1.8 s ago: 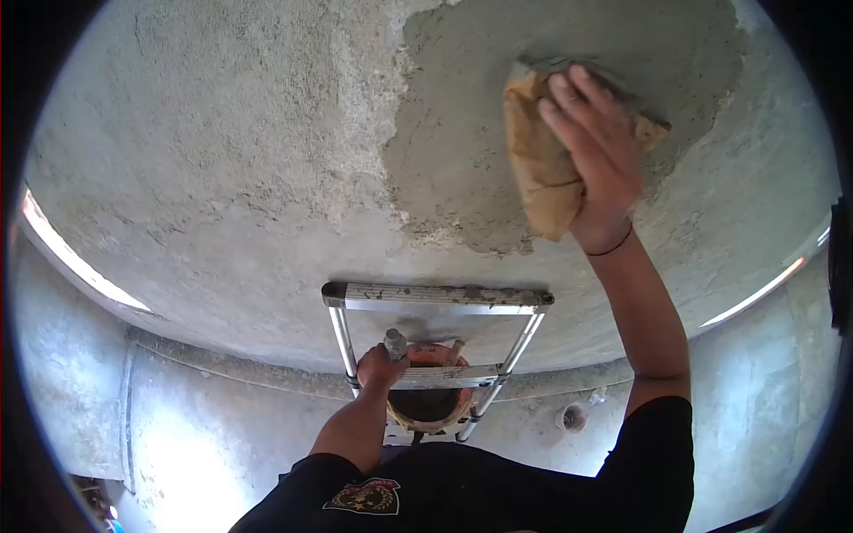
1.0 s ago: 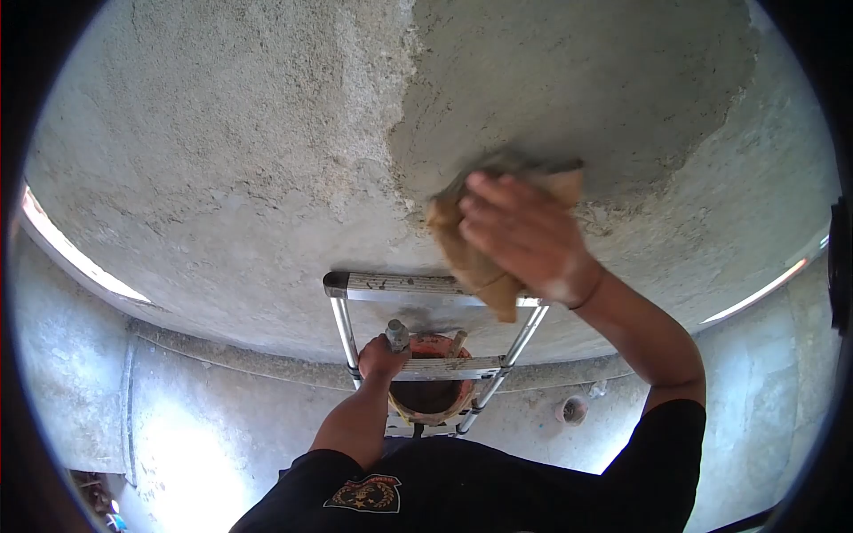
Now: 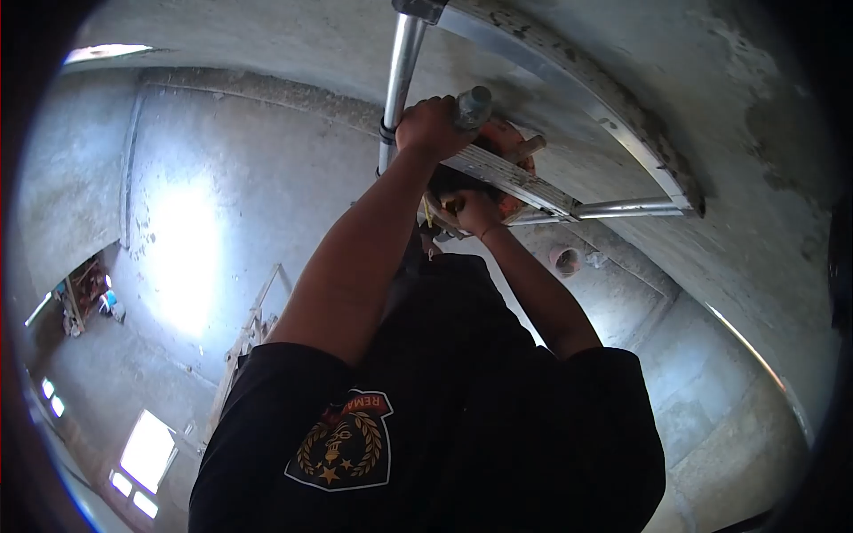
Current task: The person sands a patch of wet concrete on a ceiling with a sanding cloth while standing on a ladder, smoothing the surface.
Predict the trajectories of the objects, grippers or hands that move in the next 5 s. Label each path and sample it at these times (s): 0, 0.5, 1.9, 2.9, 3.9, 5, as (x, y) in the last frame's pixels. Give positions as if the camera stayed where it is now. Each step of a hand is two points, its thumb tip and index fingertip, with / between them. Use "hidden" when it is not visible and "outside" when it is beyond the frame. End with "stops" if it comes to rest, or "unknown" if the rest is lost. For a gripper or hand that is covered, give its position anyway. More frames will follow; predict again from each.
brown sanding cloth: (450, 205) hidden (531, 208) (799, 388) hidden (806, 198)
right hand: (450, 205)/(451, 198) (441, 178)/(446, 164) (529, 211)/(523, 202) (804, 372)/(822, 360) unknown

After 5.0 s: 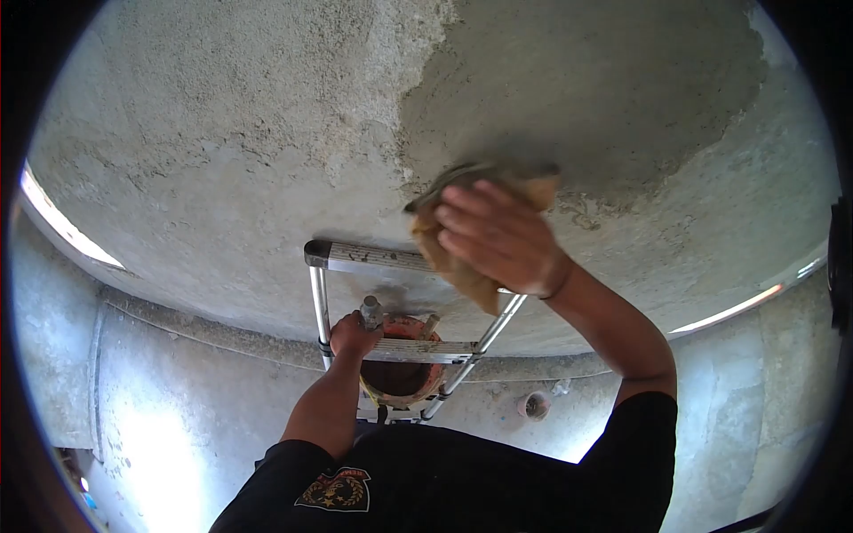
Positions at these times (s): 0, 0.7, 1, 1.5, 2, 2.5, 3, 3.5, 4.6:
brown sanding cloth: (469, 229) (537, 161) (425, 229) (410, 205) (503, 123) (577, 219) (455, 252) (461, 241) (461, 236)
right hand: (464, 239)/(445, 225) (512, 160)/(501, 136) (425, 236)/(406, 221) (401, 216)/(386, 191) (491, 130)/(491, 88) (524, 207)/(517, 182) (453, 264)/(437, 250) (457, 247)/(442, 234) (457, 246)/(445, 233)

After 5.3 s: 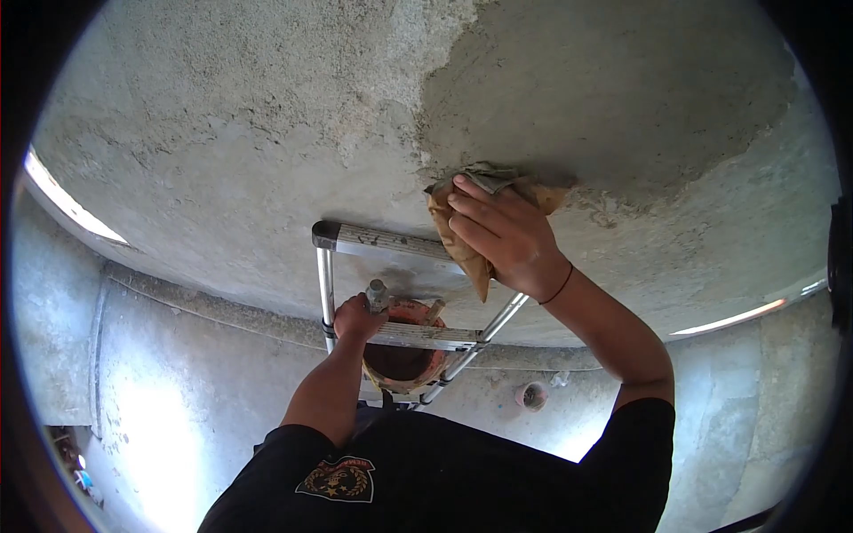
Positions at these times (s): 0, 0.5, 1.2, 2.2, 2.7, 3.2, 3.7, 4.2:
brown sanding cloth: (477, 224) (503, 217) (449, 213) (485, 205) (628, 219) (596, 194) (526, 217) (517, 224)
right hand: (475, 235)/(465, 219) (486, 226)/(483, 211) (443, 235)/(436, 219) (463, 211)/(460, 197) (586, 190)/(590, 170) (564, 193)/(572, 178) (501, 230)/(509, 215) (505, 232)/(505, 223)

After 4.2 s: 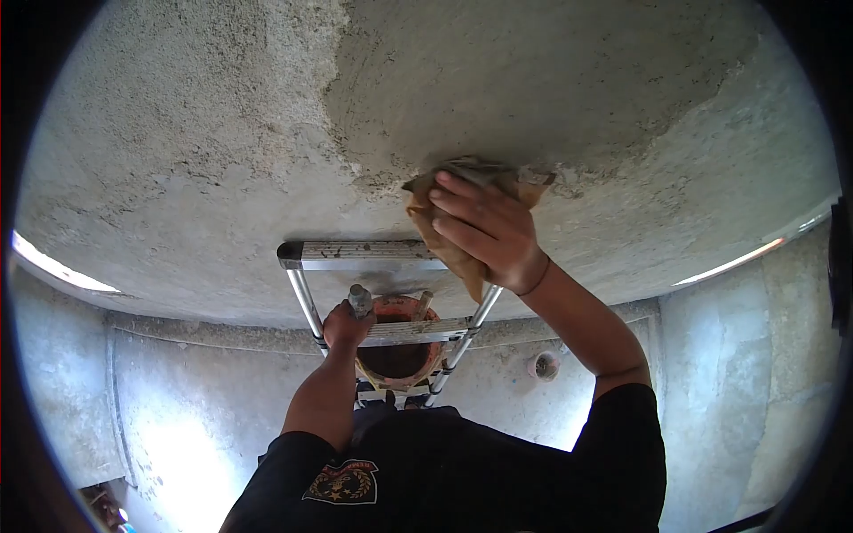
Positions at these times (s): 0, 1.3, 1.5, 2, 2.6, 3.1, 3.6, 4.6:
brown sanding cloth: (464, 217) (437, 226) (464, 213) (493, 205) (484, 239) (558, 226) (603, 189) (521, 195)
right hand: (452, 228)/(450, 219) (428, 237)/(424, 230) (437, 230)/(434, 223) (460, 229)/(456, 215) (466, 241)/(466, 227) (525, 211)/(527, 201) (566, 180)/(581, 161) (518, 187)/(523, 173)

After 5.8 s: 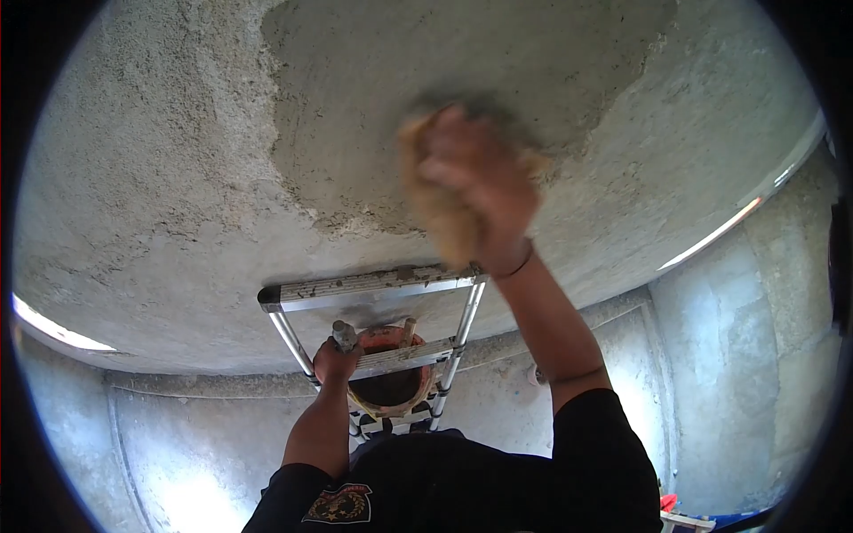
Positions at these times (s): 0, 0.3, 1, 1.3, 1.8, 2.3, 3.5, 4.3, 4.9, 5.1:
brown sanding cloth: (453, 180) (398, 353) (389, 396) hidden hidden hidden (417, 368) (514, 295) (536, 168) (520, 200)
right hand: (432, 194)/(437, 165) (394, 371)/(384, 351) (387, 394)/(385, 390) (367, 386)/(364, 377) (348, 393)/(346, 386) (355, 392)/(353, 386) (421, 361)/(411, 356) (509, 303)/(503, 286) (520, 176)/(515, 155) (510, 210)/(501, 196)

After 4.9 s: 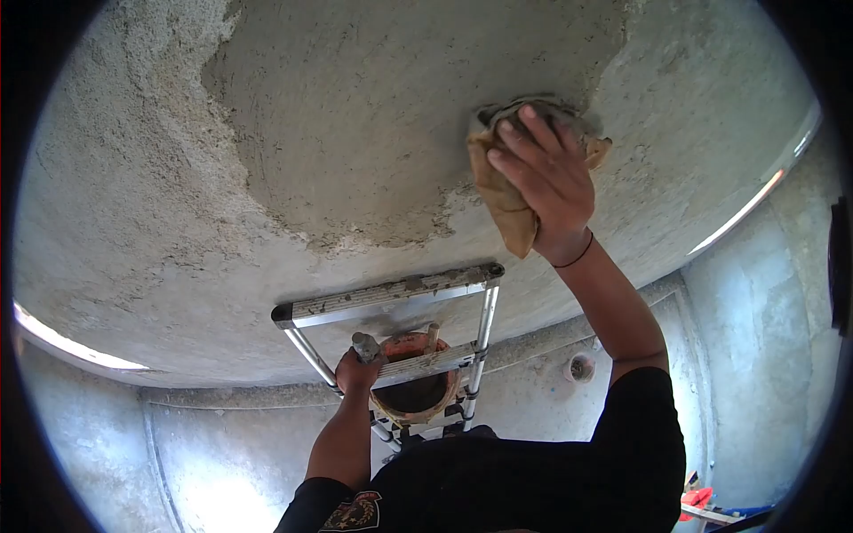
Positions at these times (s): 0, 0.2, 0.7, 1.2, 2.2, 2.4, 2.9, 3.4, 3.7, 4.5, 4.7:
brown sanding cloth: (520, 167) (507, 203) (487, 206) (477, 208) (489, 211) (570, 157) (554, 141) (515, 165) (567, 129) (534, 158) (505, 207)
right hand: (503, 177)/(494, 155) (498, 215)/(485, 201) (476, 224)/(468, 206) (463, 227)/(452, 214) (484, 218)/(470, 201) (532, 165)/(526, 144) (521, 149)/(517, 130) (495, 179)/(485, 161) (551, 126)/(546, 101) (520, 157)/(516, 130) (508, 196)/(494, 182)

